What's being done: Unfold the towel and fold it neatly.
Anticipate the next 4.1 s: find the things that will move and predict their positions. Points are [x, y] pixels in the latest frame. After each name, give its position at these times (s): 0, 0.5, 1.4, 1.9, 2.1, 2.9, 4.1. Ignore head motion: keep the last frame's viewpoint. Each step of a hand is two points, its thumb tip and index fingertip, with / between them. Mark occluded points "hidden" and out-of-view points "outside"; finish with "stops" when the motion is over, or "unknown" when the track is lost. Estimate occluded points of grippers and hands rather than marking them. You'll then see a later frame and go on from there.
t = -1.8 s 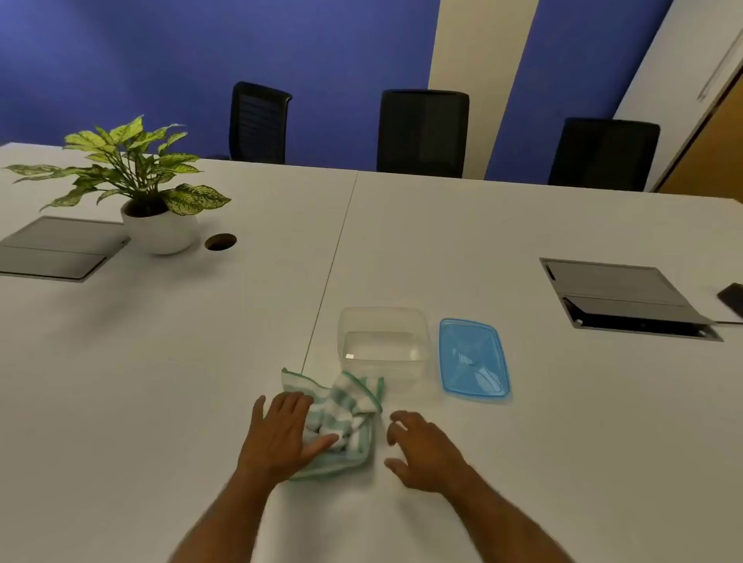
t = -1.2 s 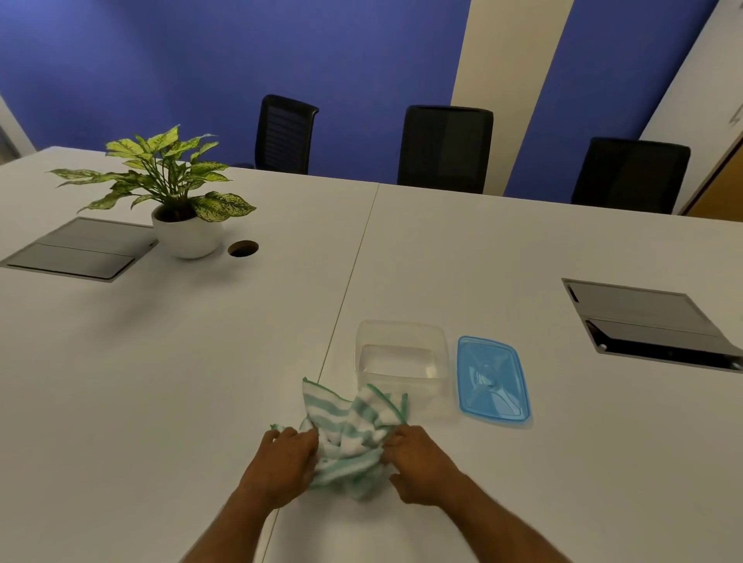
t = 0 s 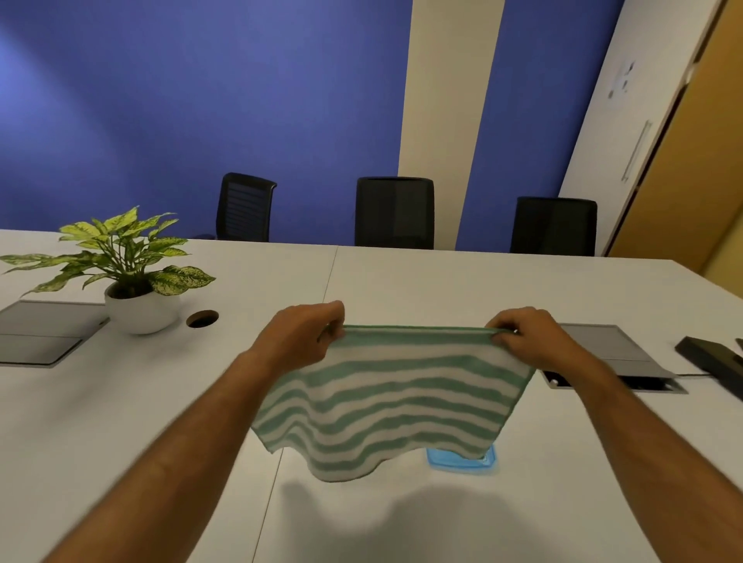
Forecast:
green and white striped towel: [389, 395] [404, 359] [366, 380] [362, 358] [385, 374] [405, 370] [411, 360]
left hand: [333, 332]/[331, 332] [339, 310]/[360, 285] [382, 288]/[350, 257] [336, 260]/[319, 256] [311, 287]/[313, 283] [355, 300]/[329, 284] [348, 299]/[335, 283]
right hand: [494, 338]/[487, 338] [513, 320]/[491, 324] [362, 333]/[393, 341] [412, 332]/[416, 349] [419, 322]/[415, 322] [457, 327]/[467, 321] [483, 295]/[479, 294]

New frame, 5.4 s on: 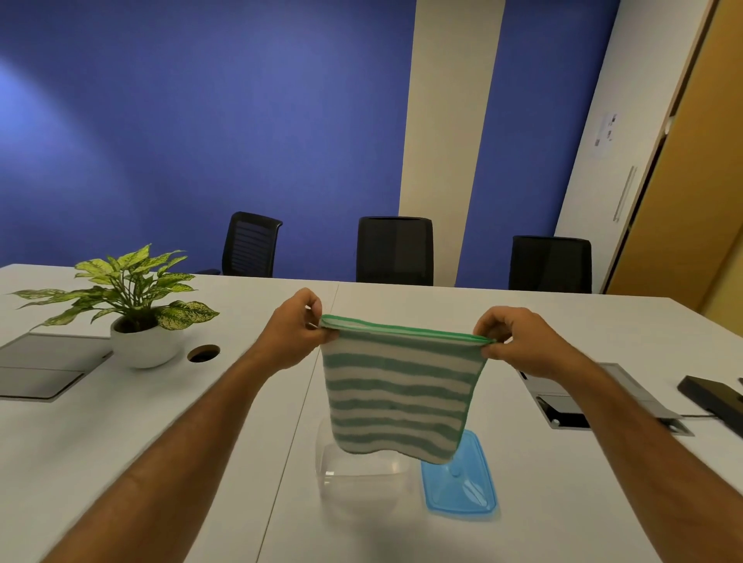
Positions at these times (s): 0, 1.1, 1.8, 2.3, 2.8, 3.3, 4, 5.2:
green and white striped towel: [399, 389] [394, 404] [388, 417] [395, 422] [397, 422] [394, 416] [401, 412] [397, 428]
left hand: [334, 328]/[320, 320] [344, 348]/[347, 333] [346, 370]/[345, 347] [346, 379]/[344, 363] [339, 370]/[331, 361] [337, 380]/[330, 365] [346, 379]/[348, 366] [361, 402]/[356, 383]
right hand: [479, 349]/[478, 338] [468, 348]/[463, 350] [462, 375]/[454, 360] [453, 395]/[454, 380] [459, 381]/[457, 374] [455, 396]/[455, 373] [466, 387]/[457, 376] [411, 379]/[411, 357]

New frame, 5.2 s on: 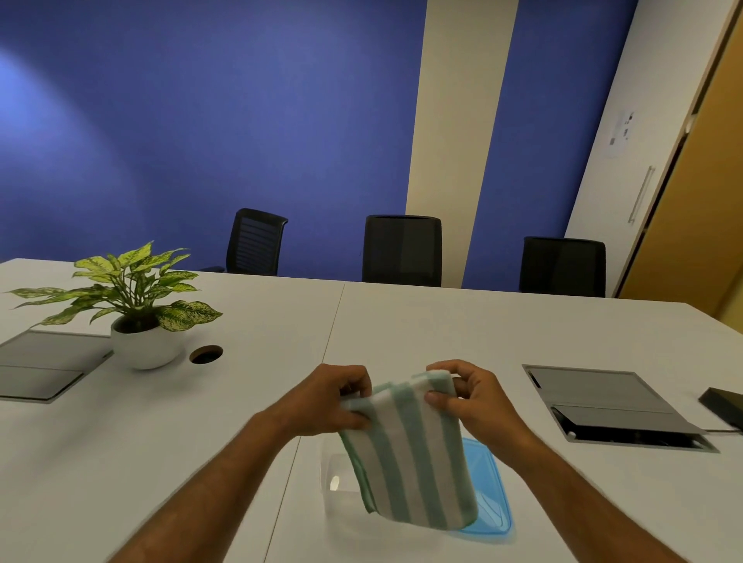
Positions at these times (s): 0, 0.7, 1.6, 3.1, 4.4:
green and white striped towel: [413, 453] [396, 462] [399, 433] [414, 451] [407, 452]
left hand: [373, 422]/[369, 401] [375, 422]/[358, 402] [379, 347]/[369, 350] [356, 440]/[369, 428] [375, 473]/[380, 422]
right hand: [429, 398]/[428, 373] [445, 416]/[444, 406] [427, 425]/[416, 403] [461, 429]/[453, 426] [457, 473]/[435, 415]

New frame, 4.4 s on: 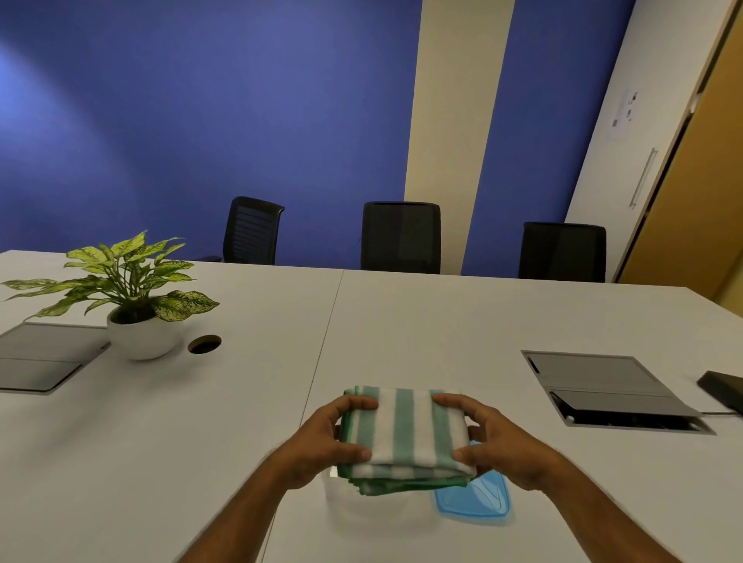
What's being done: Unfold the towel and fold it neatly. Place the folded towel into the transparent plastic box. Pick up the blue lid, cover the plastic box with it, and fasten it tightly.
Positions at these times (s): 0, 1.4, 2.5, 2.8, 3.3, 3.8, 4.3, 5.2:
green and white striped towel: [405, 439] [371, 447] [372, 460] [363, 460] [363, 460] [363, 460] [363, 460] hidden
blue plastic lid: [475, 491] [475, 491] [475, 491] [475, 491] [475, 491] [473, 479] [467, 442] [387, 456]
left hand: [373, 461]/[378, 409] [346, 453]/[352, 421] [348, 461]/[353, 431] [413, 420]/[411, 400] [482, 476]/[447, 449] [487, 471]/[453, 463] [414, 387]/[435, 412] [352, 412]/[346, 414]
right hand: [455, 460]/[433, 402] [401, 450]/[393, 419] [395, 461]/[388, 428] [449, 425]/[444, 410] [508, 490]/[519, 485] [498, 498]/[509, 488] [497, 460]/[489, 439] [420, 434]/[426, 424]

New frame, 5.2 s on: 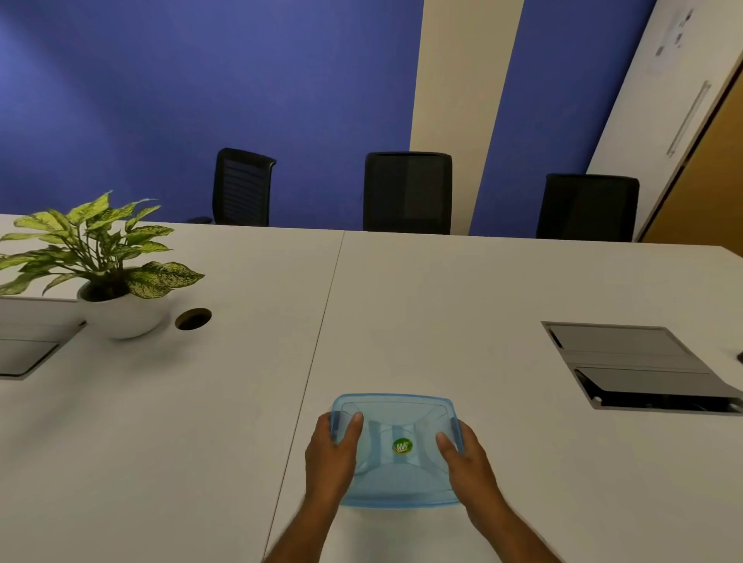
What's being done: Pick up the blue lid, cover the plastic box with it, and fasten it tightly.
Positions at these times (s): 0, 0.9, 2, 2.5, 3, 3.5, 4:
blue plastic lid: [397, 449] [379, 445] stops
left hand: [357, 414]/[350, 416] [342, 416]/[333, 411] [345, 411]/[324, 426] [331, 394]/[328, 431] [330, 397]/[325, 431] [332, 417]/[320, 446] [333, 413]/[322, 448]
right hand: [438, 437]/[443, 422] [414, 431]/[431, 420] [412, 432]/[424, 429] [414, 433]/[425, 429] [414, 433]/[425, 429] [414, 433]/[426, 430] [416, 428]/[435, 426]

